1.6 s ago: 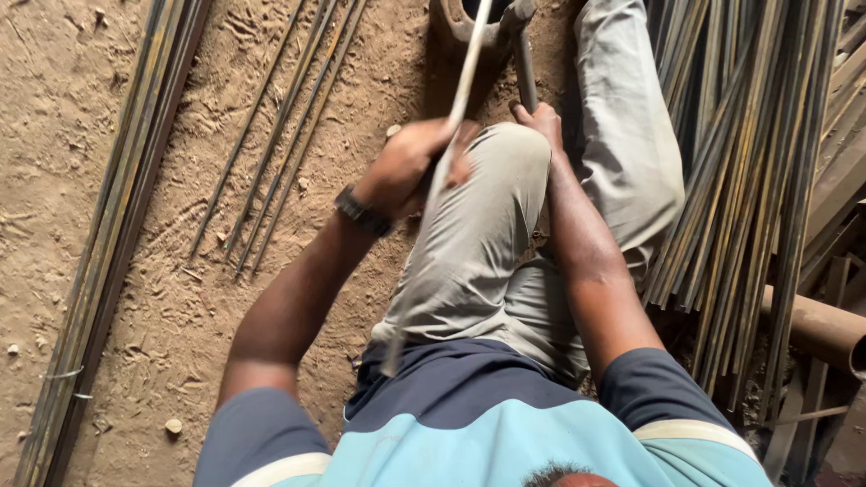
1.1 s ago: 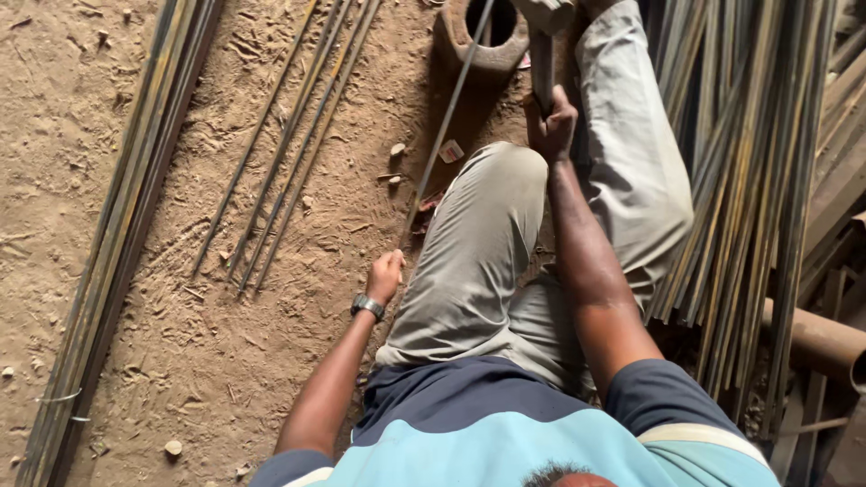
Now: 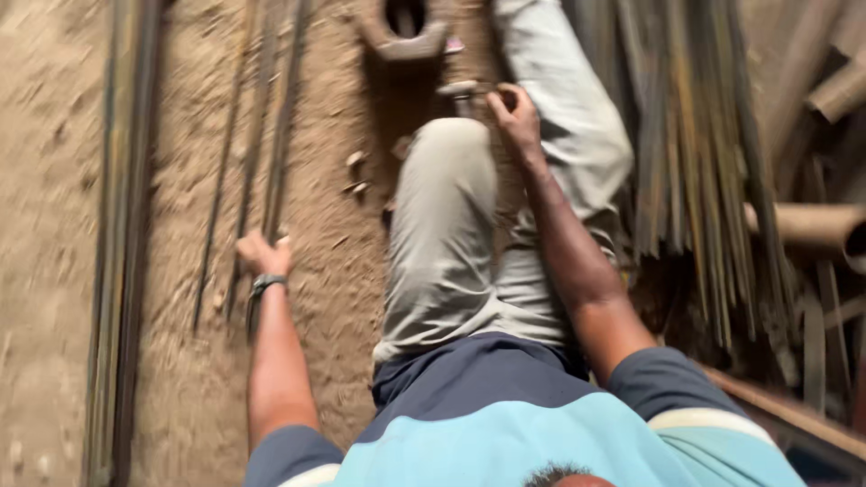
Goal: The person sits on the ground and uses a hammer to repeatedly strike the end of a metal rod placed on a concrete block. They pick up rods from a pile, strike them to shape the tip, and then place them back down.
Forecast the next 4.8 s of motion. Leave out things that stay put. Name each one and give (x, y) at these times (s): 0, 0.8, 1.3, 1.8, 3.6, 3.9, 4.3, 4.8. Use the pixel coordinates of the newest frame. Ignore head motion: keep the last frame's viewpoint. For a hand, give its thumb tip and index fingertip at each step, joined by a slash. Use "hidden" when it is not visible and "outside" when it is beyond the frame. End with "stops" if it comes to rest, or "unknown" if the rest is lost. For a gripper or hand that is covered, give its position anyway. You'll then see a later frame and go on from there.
short-handled metal hammer: (463, 106) (463, 106) (463, 106) (463, 106) (455, 90) (444, 64) (455, 34) (443, 19)
thin square metal rod: (281, 135) (308, 128) (270, 176) stops
thin square metal rod: hidden hidden (681, 165) (646, 183) hidden (365, 65) (391, 48) (398, 51)
left hand: (282, 228)/(271, 233) (292, 246)/(266, 239) (282, 227)/(262, 220) (346, 170)/(339, 160) outside (376, 114)/(382, 117) (392, 90)/(406, 113) (397, 92)/(404, 109)
right hand: (493, 99)/(503, 90) (723, 262)/(749, 261) (692, 260)/(711, 268) (652, 257)/(639, 267) (446, 122)/(451, 123) (447, 115)/(452, 106) (462, 93)/(477, 83) (452, 56)/(456, 63)

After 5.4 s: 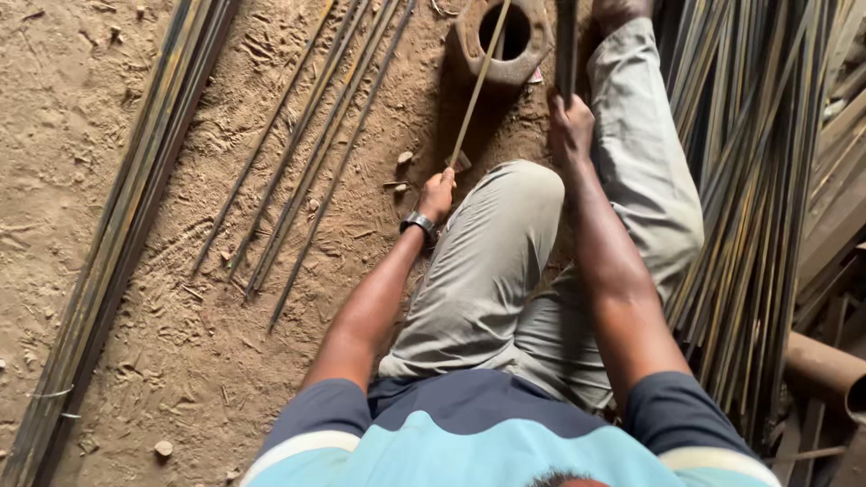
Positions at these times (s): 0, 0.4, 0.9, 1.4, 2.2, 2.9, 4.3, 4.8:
short-handled metal hammer: (566, 57) (555, 81) (545, 106) (550, 67) (590, 67) (568, 67) (590, 52) (568, 68)
thin square metal rod: (478, 84) (558, 57) (567, 48) (491, 44) (484, 71) (492, 111) (471, 114) (458, 168)
left hand: (449, 164)/(453, 183) (546, 36)/(567, 68) (576, 9)/(577, 35) (479, 79)/(481, 97) (468, 122)/(468, 143) (472, 146)/(485, 167) (430, 219)/(430, 228) (441, 183)/(454, 198)
right hand: (556, 91)/(556, 107) (538, 105)/(543, 114) (532, 107)/(541, 122) (547, 102)/(551, 127) (567, 97)/(564, 99) (556, 102)/(560, 125) (573, 81)/(573, 92) (561, 96)/(568, 125)

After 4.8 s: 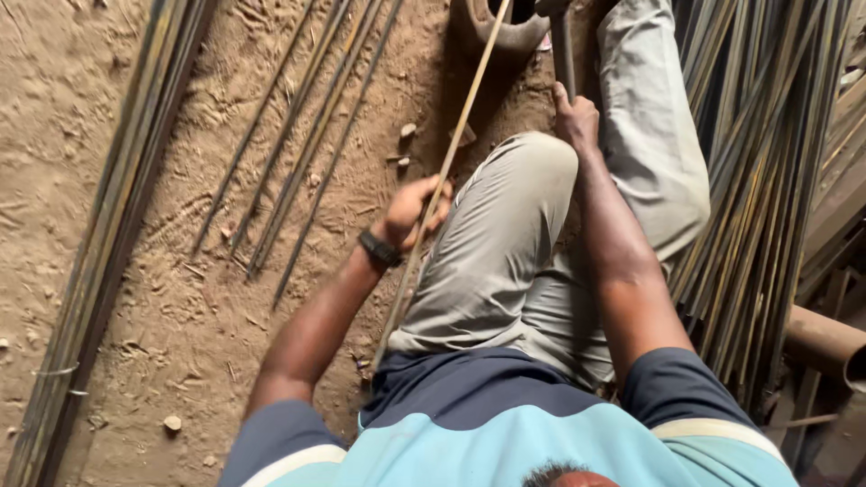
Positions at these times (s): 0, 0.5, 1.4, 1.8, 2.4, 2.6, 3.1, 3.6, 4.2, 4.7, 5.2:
short-handled metal hammer: (563, 54) (558, 55) (550, 57) (588, 43) (586, 47) (550, 38) (544, 51) (542, 57) (541, 64) (540, 54) (543, 45)
thin square metal rod: (449, 162) (557, 240) (440, 131) (457, 121) (458, 125) (463, 120) (481, 130) (580, 174) (497, 160) (463, 68) (491, 20)
left hand: (432, 178)/(446, 194) (549, 38)/(575, 73) (427, 165)/(438, 178) (436, 176)/(441, 198) (412, 238)/(420, 254) (404, 258)/(413, 270) (482, 123)/(487, 145) (571, 10)/(602, 6) (491, 152)/(514, 112) (444, 123)/(453, 138) (487, 35)/(489, 63)
right hand: (556, 85)/(564, 113) (551, 92)/(542, 98) (545, 80)/(548, 109) (570, 76)/(572, 79) (564, 71)/(561, 75) (548, 70)/(550, 90) (543, 85)/(557, 102) (533, 67)/(531, 57) (532, 91)/(545, 111) (533, 90)/(544, 118) (536, 70)/(542, 82)

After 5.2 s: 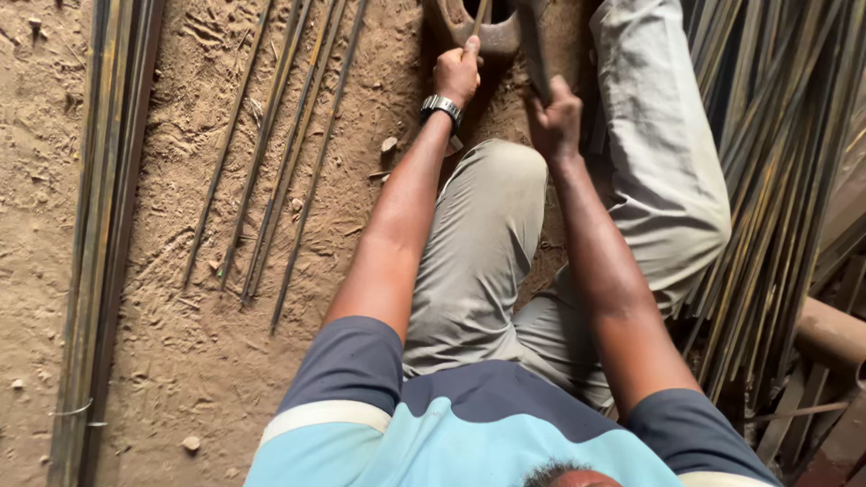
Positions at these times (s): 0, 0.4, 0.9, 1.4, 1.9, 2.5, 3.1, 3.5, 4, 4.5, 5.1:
short-handled metal hammer: (534, 57) (588, 53) (549, 46) hidden hidden hidden (562, 47) (564, 39) (552, 46) hidden hidden
thin square metal rod: (479, 20) (467, 57) (467, 70) (603, 77) (627, 59) (580, 77) (445, 95) (443, 135) (451, 116) (620, 161) (555, 154)
left hand: (474, 38)/(478, 66) (453, 103)/(456, 125) (452, 148)/(455, 149) (586, 52)/(615, 65) (620, 4)/(622, 57) (576, 38)/(591, 74) (412, 197)/(421, 216) (395, 273)/(400, 288) (409, 230)/(424, 239) (594, 96)/(632, 161) (529, 143)/(573, 155)
right hand: (527, 87)/(535, 95) (554, 89)/(549, 93) (538, 86)/(553, 113) (533, 99)/(537, 96) (523, 99)/(528, 97) (526, 89)/(536, 97) (551, 81)/(558, 108) (552, 71)/(557, 74) (543, 92)/(555, 111) (526, 103)/(533, 102) (518, 113)/(528, 115)

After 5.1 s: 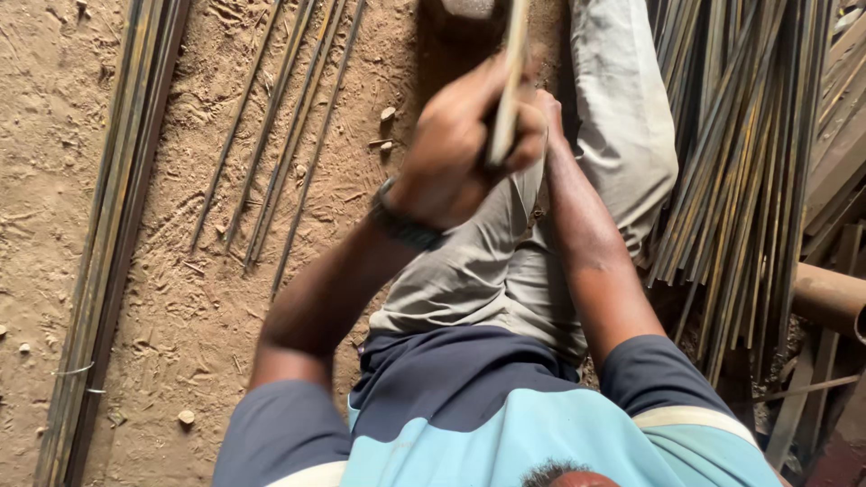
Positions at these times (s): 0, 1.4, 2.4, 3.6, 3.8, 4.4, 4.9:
short-handled metal hammer: hidden (505, 27) (505, 70) (517, 39) (522, 41) (522, 91) (523, 88)
thin square metal rod: (513, 78) (530, 70) (468, 106) (461, 16) (452, 41) hidden hidden
left hand: (489, 69)/(529, 79) (493, 61)/(557, 57) (446, 145)/(473, 158) (458, 30)/(463, 60) (442, 61)/(451, 78) outside unknown
right hand: (503, 96)/(513, 101) (559, 90)/(573, 83) (495, 102)/(501, 99) (513, 81)/(523, 104) (515, 80)/(522, 113) (510, 93)/(511, 100) (511, 78)/(513, 110)

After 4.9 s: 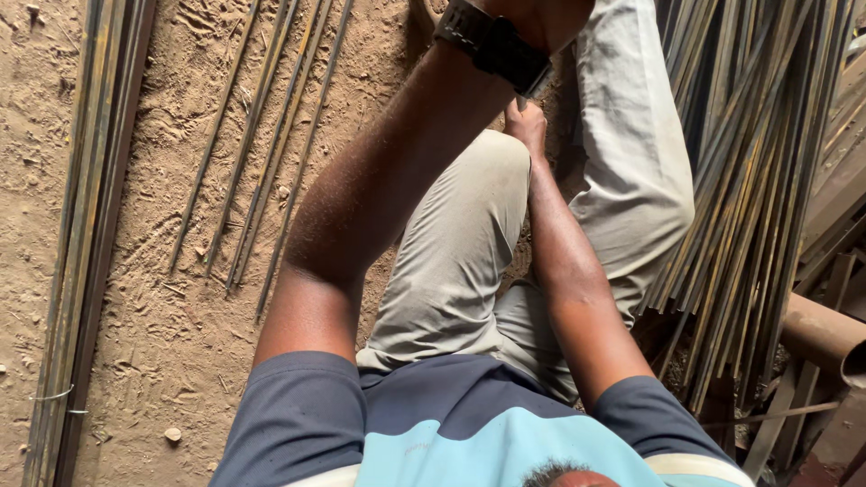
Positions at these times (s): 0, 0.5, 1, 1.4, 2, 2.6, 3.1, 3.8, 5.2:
short-handled metal hammer: (521, 101) (519, 98) (517, 48) (513, 37) (519, 97) (541, 184) (541, 184) (541, 184) hidden
thin square metal rod: hidden hidden (437, 48) (453, 53) (450, 75) (320, 133) (321, 151) stops
thin square metal rod: hidden hidden hidden hidden hidden hidden (651, 255) (698, 190) hidden
right hand: (509, 89)/(509, 121) (505, 87)/(509, 121) (512, 88)/(517, 103) (514, 72)/(520, 89) (514, 142)/(524, 144) (704, 266)/(734, 266) (644, 316)/(659, 319) (676, 271)/(656, 284) (525, 143)/(523, 151)

